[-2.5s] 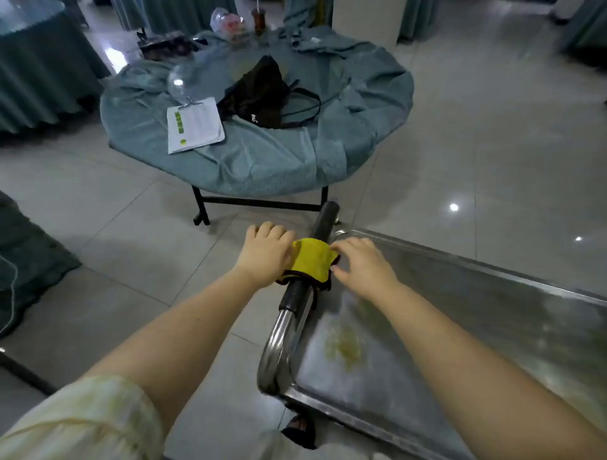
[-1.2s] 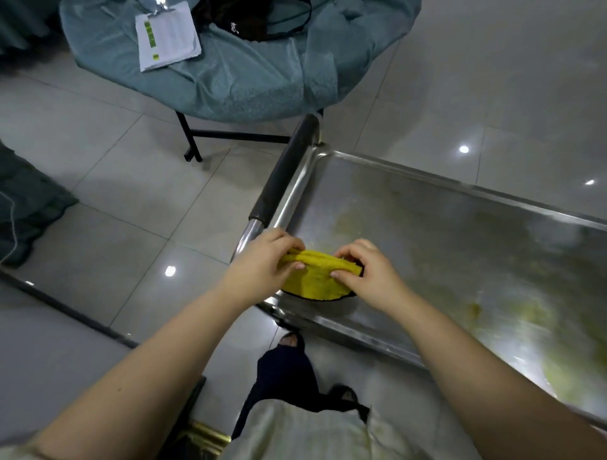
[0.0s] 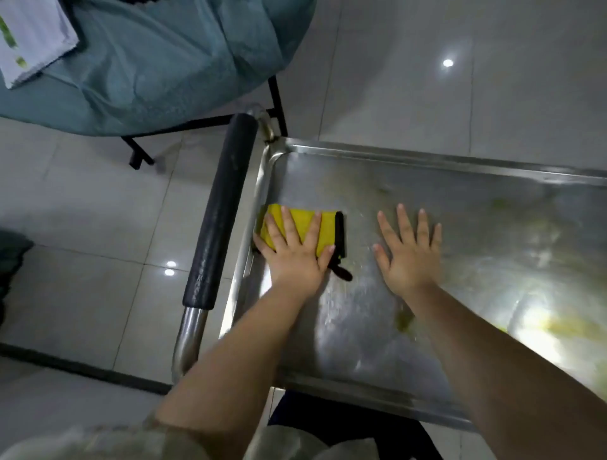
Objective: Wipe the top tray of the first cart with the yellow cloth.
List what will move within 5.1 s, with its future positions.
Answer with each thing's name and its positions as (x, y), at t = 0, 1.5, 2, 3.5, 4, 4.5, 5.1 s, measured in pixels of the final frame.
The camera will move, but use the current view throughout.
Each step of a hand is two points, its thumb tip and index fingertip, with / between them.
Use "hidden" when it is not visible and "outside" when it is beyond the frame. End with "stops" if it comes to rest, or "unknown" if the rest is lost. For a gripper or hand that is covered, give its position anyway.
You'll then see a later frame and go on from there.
yellow cloth with black trim: (302, 232) (321, 227) (316, 346) (271, 364) (302, 170) (323, 339) (366, 267)
left hand: (328, 241)/(311, 210) (346, 233)/(332, 207) (345, 370)/(333, 332) (303, 374)/(288, 339) (329, 179)/(320, 154) (360, 362)/(348, 323) (400, 279)/(382, 245)
right hand: (379, 241)/(386, 212) (377, 240)/(382, 211) (377, 240)/(383, 210) (364, 256)/(371, 220) (364, 256)/(370, 218) (447, 241)/(455, 214) (446, 240)/(457, 212)

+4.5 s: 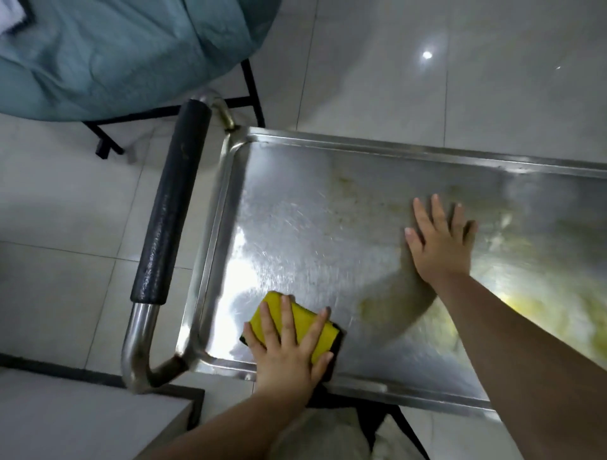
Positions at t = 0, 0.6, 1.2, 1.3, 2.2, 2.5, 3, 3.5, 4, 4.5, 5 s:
yellow cloth with black trim: (291, 327) (333, 255) (347, 193) (344, 269) (357, 207) (353, 348) (383, 210) (384, 174) (389, 284) (394, 342) (392, 304)
left hand: (327, 348)/(317, 310) (366, 266)/(349, 233) (378, 200)/(360, 172) (377, 280)/(356, 247) (395, 209)/(392, 177) (396, 371)/(401, 330) (419, 220)/(419, 187) (423, 172)/(417, 140) (426, 302)/(430, 264) (435, 360)/(433, 318) (436, 306)/(429, 269)
right hand: (411, 227)/(420, 201) (411, 227)/(421, 200) (411, 226)/(420, 199) (410, 226)/(420, 199) (411, 227)/(418, 200) (448, 228)/(454, 201) (445, 227)/(453, 199) (445, 226)/(454, 199) (447, 226)/(455, 199) (450, 228)/(453, 201) (444, 298)/(446, 266)

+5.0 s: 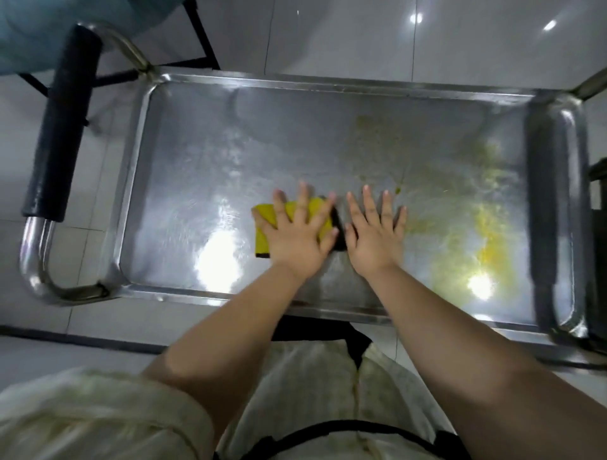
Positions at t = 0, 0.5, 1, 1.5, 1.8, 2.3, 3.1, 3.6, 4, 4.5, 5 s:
yellow cloth with black trim: (295, 227) (283, 252) (226, 243) (175, 240) (171, 249) (176, 241) (244, 160) (255, 139) (163, 114) (146, 100) (211, 107)
left hand: (335, 227)/(329, 193) (320, 257)/(319, 222) (261, 226)/(247, 197) (209, 216)/(188, 192) (209, 254)/(204, 218) (211, 258)/(215, 221) (279, 157)/(268, 127) (288, 130)/(275, 100) (191, 90)/(168, 70) (175, 85)/(156, 62) (243, 111)/(240, 79)
right hand: (349, 223)/(353, 193) (341, 219)/(346, 190) (341, 219)/(346, 189) (313, 217)/(316, 189) (311, 217)/(313, 188) (311, 218)/(313, 189) (314, 220)/(315, 190) (314, 220)/(316, 192) (307, 220)/(311, 192) stops

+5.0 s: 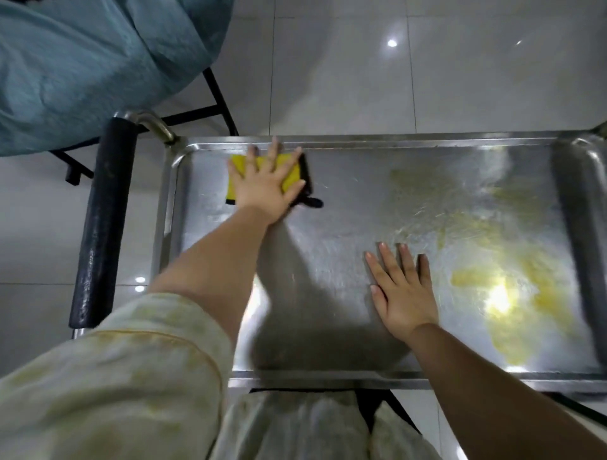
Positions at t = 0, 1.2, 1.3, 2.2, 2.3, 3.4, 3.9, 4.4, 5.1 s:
yellow cloth with black trim: (267, 178) (460, 315) (444, 285) (430, 283) (425, 220) (512, 176) (483, 171) (434, 239) (567, 265)
left hand: (301, 180)/(296, 148) (315, 230)/(312, 202) (314, 230)/(311, 202) (368, 219)/(363, 192) (369, 219)/(364, 191) (369, 216)/(359, 187) (368, 215)/(362, 188) (364, 215)/(360, 187) (369, 304)/(364, 273)
right hand: (376, 285)/(374, 253) (422, 317)/(429, 280) (407, 283)/(416, 247) (395, 264)/(407, 232) (397, 198)/(411, 169) (478, 160)/(504, 141) (450, 161)/(470, 137) (402, 253)/(401, 220) (530, 255)/(545, 229)

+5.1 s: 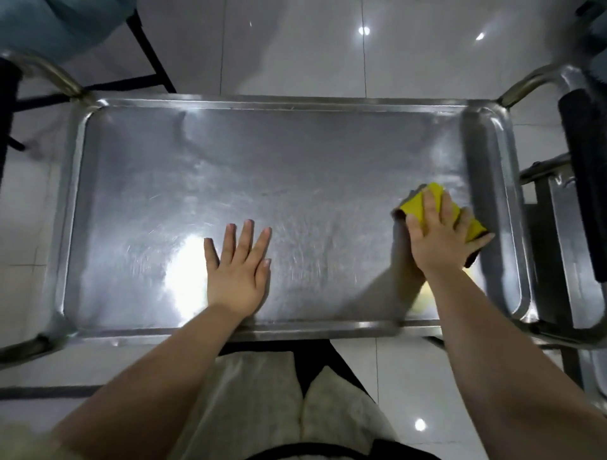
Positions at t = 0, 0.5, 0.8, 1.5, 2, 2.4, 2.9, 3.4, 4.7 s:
yellow cloth with black trim: (442, 218) (423, 258) (347, 297) (480, 296) (473, 182) (474, 186) (478, 273) (388, 125) (437, 126)
left hand: (263, 258)/(263, 230) (260, 257)/(260, 227) (256, 255)/(258, 226) (380, 234)/(379, 205) (382, 234)/(380, 204) (385, 233)/(381, 204) (377, 217)/(371, 188) (359, 203)/(350, 175) (297, 195)/(281, 168)
right hand: (412, 209)/(428, 186) (394, 246)/(414, 221) (318, 316)/(315, 280) (448, 306)/(452, 270) (443, 191)/(447, 162) (442, 192)/(446, 162) (447, 297)/(441, 264) (356, 138)/(356, 110) (410, 132)/(422, 105)

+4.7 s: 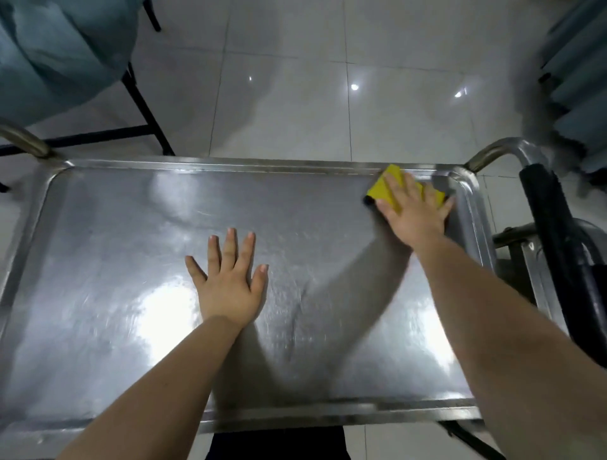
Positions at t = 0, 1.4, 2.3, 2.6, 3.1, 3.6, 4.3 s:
yellow cloth with black trim: (406, 193) (378, 332) (458, 248) (456, 222) (460, 214) (455, 211) (391, 366)
left hand: (261, 262)/(247, 232) (264, 267)/(257, 238) (357, 275)/(353, 245) (358, 275)/(354, 244) (359, 275)/(355, 244) (358, 275)/(352, 244) (299, 321)/(299, 286)
right hand: (380, 198)/(391, 172) (351, 352)/(349, 314) (430, 250)/(437, 222) (428, 228)/(433, 202) (435, 212)/(446, 188) (426, 217)/(434, 192) (355, 390)/(352, 346)

